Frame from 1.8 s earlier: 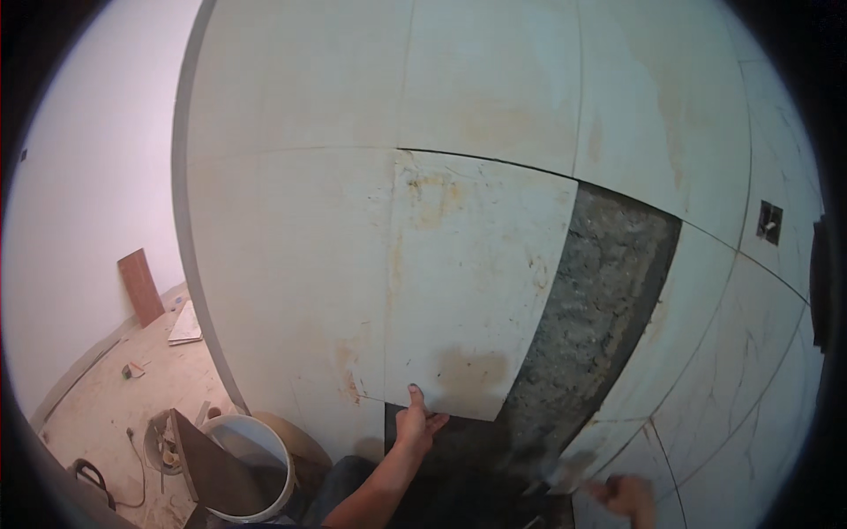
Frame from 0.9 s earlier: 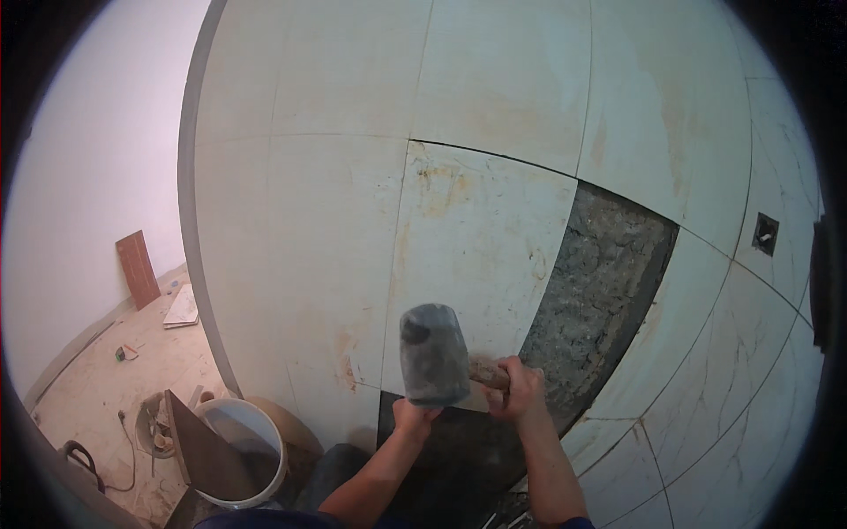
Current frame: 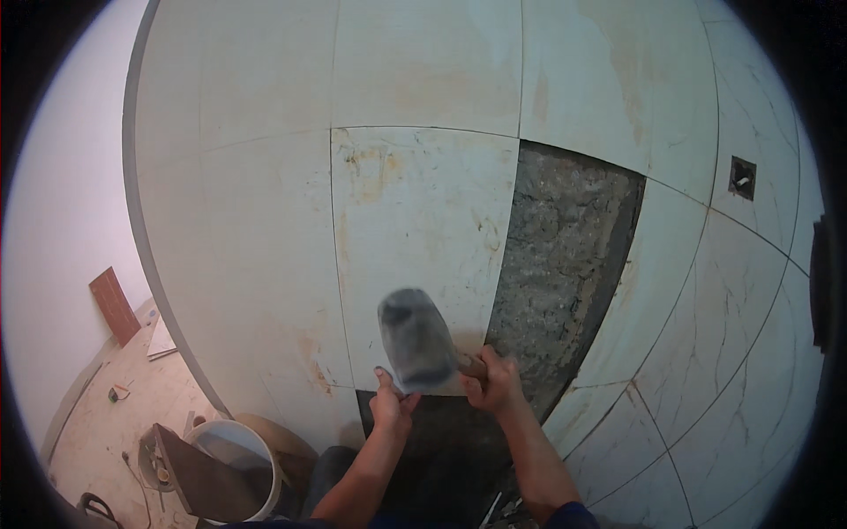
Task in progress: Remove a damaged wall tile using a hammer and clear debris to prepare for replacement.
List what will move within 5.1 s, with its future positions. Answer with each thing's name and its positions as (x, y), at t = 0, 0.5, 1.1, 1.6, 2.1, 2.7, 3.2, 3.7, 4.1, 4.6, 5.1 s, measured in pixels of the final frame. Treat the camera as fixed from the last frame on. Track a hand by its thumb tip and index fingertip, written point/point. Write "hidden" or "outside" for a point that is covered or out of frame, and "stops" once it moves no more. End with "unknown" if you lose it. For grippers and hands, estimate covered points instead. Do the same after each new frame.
rubber mallet with wooden handle: (431, 348) (436, 313) (487, 293) (544, 332) (566, 296) (561, 260) (434, 321) (356, 299) (392, 388) (455, 404) (450, 373)
right hand: (464, 365)/(477, 353) (468, 370)/(481, 359) (492, 371)/(485, 377) (509, 396)/(471, 404) (544, 360)/(503, 378) (555, 331)/(516, 361) (494, 339)/(510, 336) (443, 345)/(464, 327) (452, 357)/(470, 341) (492, 393)/(505, 381) (496, 405)/(505, 388)

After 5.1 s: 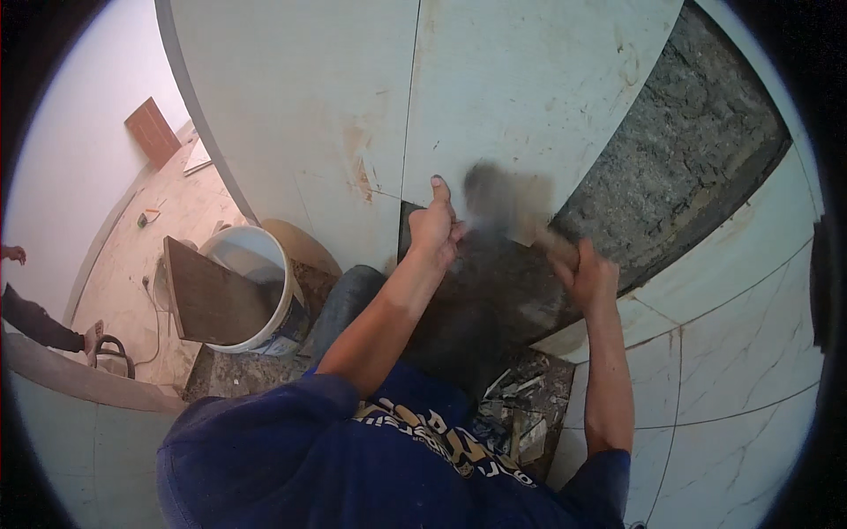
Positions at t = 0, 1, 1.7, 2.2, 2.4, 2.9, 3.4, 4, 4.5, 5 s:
rubber mallet with wooden handle: (516, 216) (537, 192) (444, 224) (516, 131) (699, 212) (641, 142) (642, 132) (655, 134) (506, 258) (479, 301)
left hand: (436, 178)/(456, 212) (445, 187)/(457, 200) (434, 187)/(453, 206) (429, 185)/(443, 213) (424, 186)/(443, 202) (422, 184)/(445, 208) (474, 162)/(504, 199) (479, 210)/(489, 229) (474, 206)/(488, 219) (476, 204)/(485, 216)
right hand: (554, 274)/(571, 260) (569, 253)/(597, 243) (533, 250)/(557, 230) (552, 233)/(577, 227) (621, 256)/(585, 247) (596, 214)/(567, 229) (588, 196)/(580, 200) (595, 193)/(587, 197) (574, 305)/(594, 285) (554, 278)/(576, 252)

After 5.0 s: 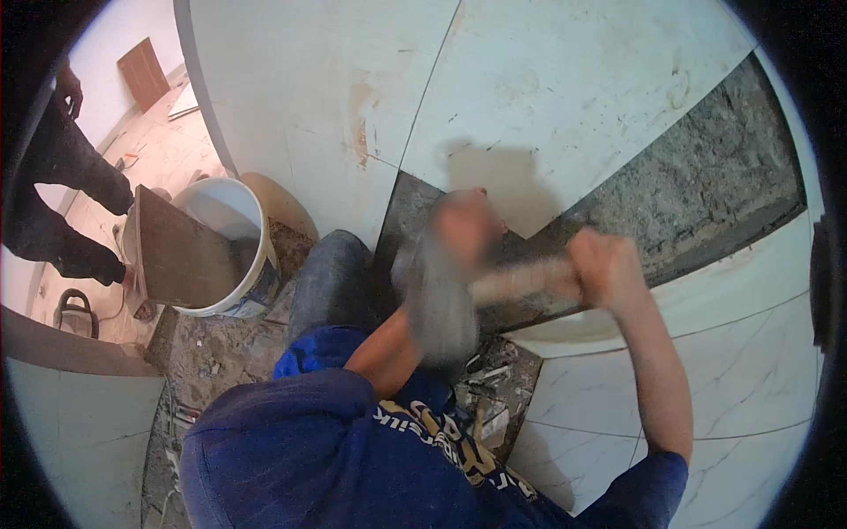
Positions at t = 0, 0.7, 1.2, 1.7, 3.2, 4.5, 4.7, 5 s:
rubber mallet with wooden handle: (470, 291) (459, 293) (478, 281) (503, 227) (659, 191) (577, 104) (700, 201) (685, 164)
right hand: (551, 279)/(579, 258) (555, 267)/(582, 243) (553, 257)/(583, 243) (566, 242)/(604, 234) (626, 249)/(577, 255) (556, 199)/(563, 211) (640, 239)/(591, 228) (635, 236)/(604, 242)

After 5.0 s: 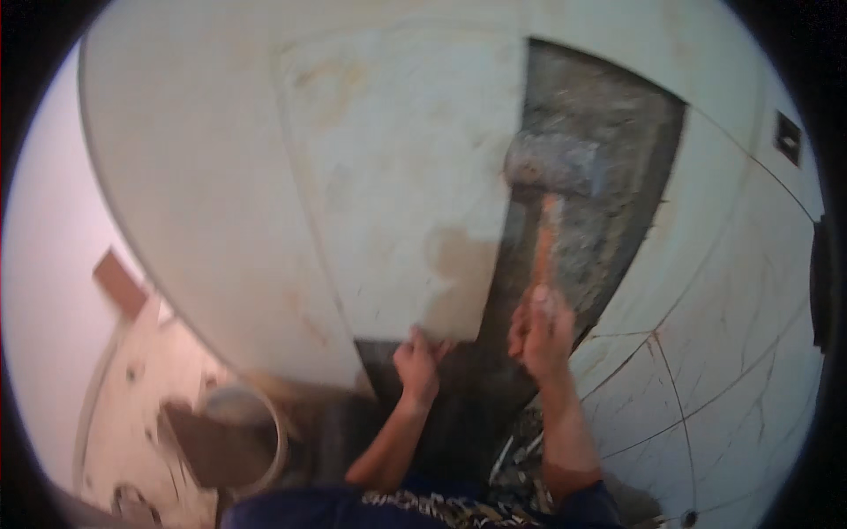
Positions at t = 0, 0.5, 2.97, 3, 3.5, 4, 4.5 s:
rubber mallet with wooden handle: (552, 196) (418, 405) (412, 306) (416, 305) (415, 321) (511, 496) outside
left hand: (416, 326)/(438, 331) (420, 324)/(437, 330) (427, 327)/(439, 330) (423, 327)/(439, 334) (412, 324)/(432, 334) (403, 315)/(418, 329) (399, 312)/(415, 327)
right hand: (540, 294)/(523, 313) (496, 366)/(498, 350) (483, 337)/(496, 326) (483, 340)/(497, 328) (475, 366)/(494, 351) (491, 513)/(497, 518) outside

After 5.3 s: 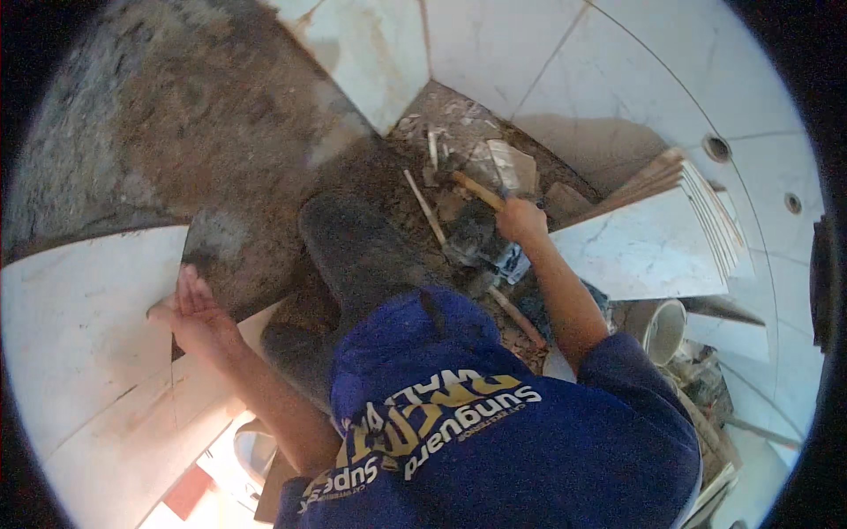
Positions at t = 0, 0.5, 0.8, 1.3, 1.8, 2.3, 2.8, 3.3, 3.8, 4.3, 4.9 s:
small metal hammer with yellowish handle: (475, 188) (473, 189) (474, 186) (467, 203) (473, 256) (456, 228) (470, 123) (473, 125) (465, 170) (465, 170) hidden
left hand: (149, 314)/(179, 279) (156, 308)/(189, 275) (189, 285)/(204, 268) (281, 291)/(266, 264) (305, 312)/(294, 284) (307, 349)/(298, 335) (298, 348)/(289, 334) (298, 352)/(287, 338) (294, 366)/(284, 352) (289, 364)/(279, 351) (314, 358)/(303, 347)
right hand: (502, 219)/(509, 212) (498, 225)/(504, 216) (493, 216)/(489, 196) (483, 240)/(489, 225) (475, 176)/(482, 175) (470, 244)/(470, 231) (470, 133)/(478, 127) (475, 139)/(478, 121) (470, 132)/(476, 133) (472, 120)/(478, 115) (390, 129)/(390, 119)

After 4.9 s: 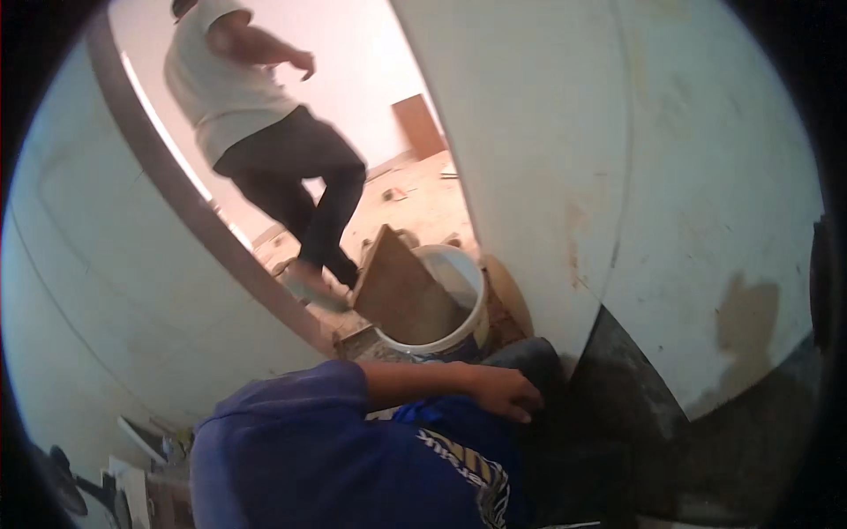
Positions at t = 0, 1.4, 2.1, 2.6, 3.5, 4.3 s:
nail with string attached: hidden (551, 404) (619, 405) (619, 404) (641, 395) (596, 392)
left hand: (527, 419)/(537, 406) (575, 342)/(582, 351) (645, 342)/(650, 352) (644, 339)/(647, 348) (642, 326)/(650, 331) (646, 335)/(653, 341)
right hand: (639, 516)/(646, 517) outside outside outside outside outside

